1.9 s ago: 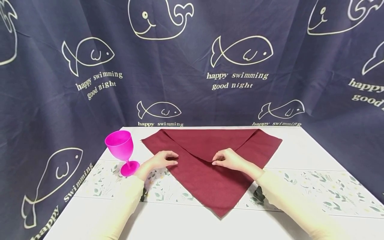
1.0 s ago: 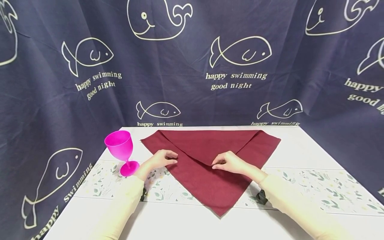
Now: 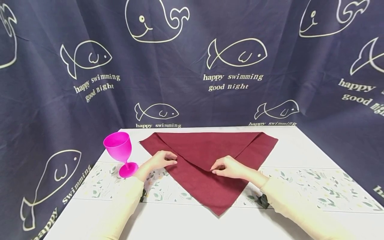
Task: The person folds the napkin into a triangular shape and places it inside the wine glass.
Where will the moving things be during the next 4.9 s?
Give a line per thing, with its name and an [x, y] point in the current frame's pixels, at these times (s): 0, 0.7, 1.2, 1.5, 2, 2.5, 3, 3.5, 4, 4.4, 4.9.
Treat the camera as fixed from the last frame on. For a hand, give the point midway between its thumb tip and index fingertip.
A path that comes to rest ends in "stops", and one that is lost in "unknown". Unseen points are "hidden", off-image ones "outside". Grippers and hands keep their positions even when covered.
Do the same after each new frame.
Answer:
right hand: [216, 172] [216, 177] [216, 179] [216, 180] [216, 181] [216, 182] [224, 172] [237, 171] [238, 171] [235, 168] [234, 166]

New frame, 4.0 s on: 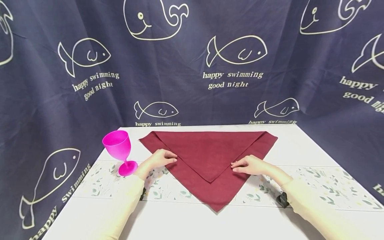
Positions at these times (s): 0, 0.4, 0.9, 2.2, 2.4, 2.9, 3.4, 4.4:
dark red cloth napkin: [210, 160] [209, 157] [208, 156] [208, 152] [208, 151] [207, 151] [207, 150] [206, 147]
right hand: [237, 170] [234, 167] [234, 165] [234, 164] [234, 162] [232, 165] [232, 166] [229, 161]

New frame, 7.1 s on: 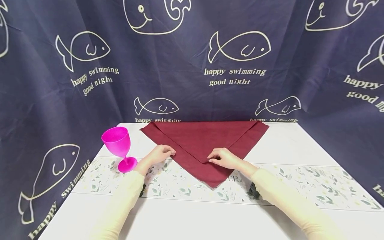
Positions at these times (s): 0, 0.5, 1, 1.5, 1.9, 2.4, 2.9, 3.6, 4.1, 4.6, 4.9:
right hand: [212, 161] [212, 162] [214, 162] [216, 161] [215, 160] [214, 163] [214, 166] [214, 169] [214, 172] [214, 174] [214, 177]

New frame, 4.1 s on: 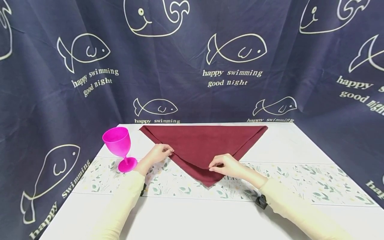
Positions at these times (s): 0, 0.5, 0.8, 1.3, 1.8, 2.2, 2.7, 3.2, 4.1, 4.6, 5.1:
right hand: [213, 170] [213, 172] [213, 175] [214, 177] [214, 180] [214, 182] [213, 185] [214, 187] [217, 180] stops

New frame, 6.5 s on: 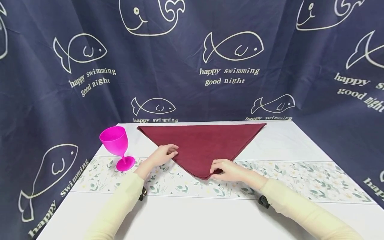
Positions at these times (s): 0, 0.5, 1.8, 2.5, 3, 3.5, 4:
left hand: [181, 151] [190, 157] [201, 173] [201, 174] [202, 173] stops

